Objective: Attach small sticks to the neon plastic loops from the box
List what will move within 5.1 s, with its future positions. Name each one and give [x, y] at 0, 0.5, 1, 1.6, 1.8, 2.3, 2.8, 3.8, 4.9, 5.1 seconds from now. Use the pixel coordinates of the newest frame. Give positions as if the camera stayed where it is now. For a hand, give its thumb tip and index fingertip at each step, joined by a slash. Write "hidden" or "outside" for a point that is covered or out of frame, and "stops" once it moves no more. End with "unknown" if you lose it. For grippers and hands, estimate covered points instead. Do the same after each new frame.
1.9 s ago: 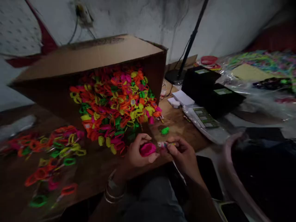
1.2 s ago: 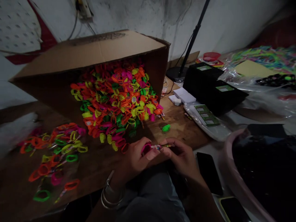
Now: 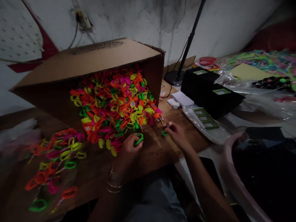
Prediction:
green plastic loop: [138, 139] [145, 144] [144, 148] [147, 150] [149, 153] [136, 152] hidden hidden hidden hidden
small patterned stick: [166, 125] [164, 151] [170, 150] [162, 151] [163, 152] [144, 149] hidden hidden hidden hidden
left hand: [141, 141]/[139, 142] [143, 148]/[142, 134] [151, 146]/[149, 142] [157, 154]/[154, 148] [159, 158]/[156, 151] [136, 148]/[133, 151] [129, 129]/[129, 128] [154, 153]/[148, 150] [97, 141]/[94, 138] [128, 134]/[128, 133]
right hand: [166, 128]/[165, 128] [160, 155]/[154, 153] [167, 156]/[163, 144] [169, 152]/[154, 145] [170, 151]/[155, 146] [154, 147]/[149, 137] [156, 120]/[158, 119] [158, 150]/[154, 148] unknown

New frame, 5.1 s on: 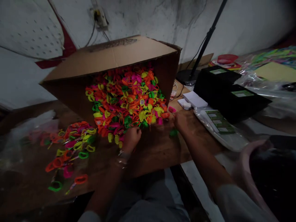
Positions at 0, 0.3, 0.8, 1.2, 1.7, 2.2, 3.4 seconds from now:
green plastic loop: hidden hidden [148, 152] [151, 151] [126, 143] hidden hidden
small patterned stick: hidden [168, 136] [169, 147] [167, 145] [138, 139] hidden hidden
left hand: [136, 131]/[136, 129] [142, 131]/[144, 130] [159, 157]/[156, 149] [158, 153]/[157, 146] [129, 139]/[128, 142] [141, 127]/[140, 127] [165, 156]/[165, 142]

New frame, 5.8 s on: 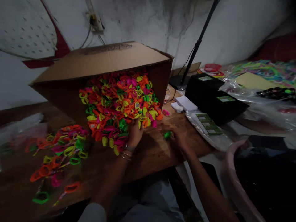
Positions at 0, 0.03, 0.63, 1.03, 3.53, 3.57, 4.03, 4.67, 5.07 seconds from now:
green plastic loop: [168, 134] [167, 136] [144, 152] [147, 161] hidden hidden hidden hidden hidden
small patterned stick: hidden hidden [174, 155] [159, 162] hidden hidden hidden hidden hidden
small patterned stick: hidden hidden hidden hidden hidden hidden [162, 136] [160, 152] [161, 152]
left hand: [142, 127]/[142, 121] [144, 129]/[145, 123] [152, 154]/[147, 149] [155, 166]/[154, 159] [126, 151]/[129, 146] [127, 148]/[130, 144] [140, 138]/[141, 136] [150, 154]/[151, 152] [153, 156]/[152, 152]
right hand: [173, 137]/[169, 132] [172, 137]/[169, 133] [170, 162]/[163, 148] [169, 162]/[154, 157] unknown

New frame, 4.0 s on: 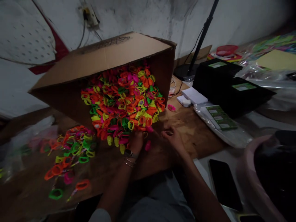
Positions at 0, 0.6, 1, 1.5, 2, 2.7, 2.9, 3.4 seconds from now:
yellow plastic loop: hidden [147, 155] [147, 154] [117, 147] hidden hidden hidden hidden
small patterned stick: [166, 132] [164, 153] [164, 152] [125, 141] hidden hidden hidden hidden
pink plastic loop: [148, 146] [148, 146] [148, 146] [148, 146] [147, 145] [152, 153] [157, 161] [157, 158]
small patterned stick: hidden hidden hidden hidden hidden [167, 153] [173, 152] [168, 156]
left hand: [144, 135]/[145, 133] [153, 155]/[154, 152] [156, 157]/[155, 152] [120, 143]/[118, 145] [145, 143]/[143, 143] [153, 149]/[154, 145] [159, 155]/[159, 151] [169, 165]/[164, 159]
right hand: [161, 130]/[164, 127] [162, 156]/[159, 151] [163, 156]/[159, 150] [153, 144]/[152, 135] unknown

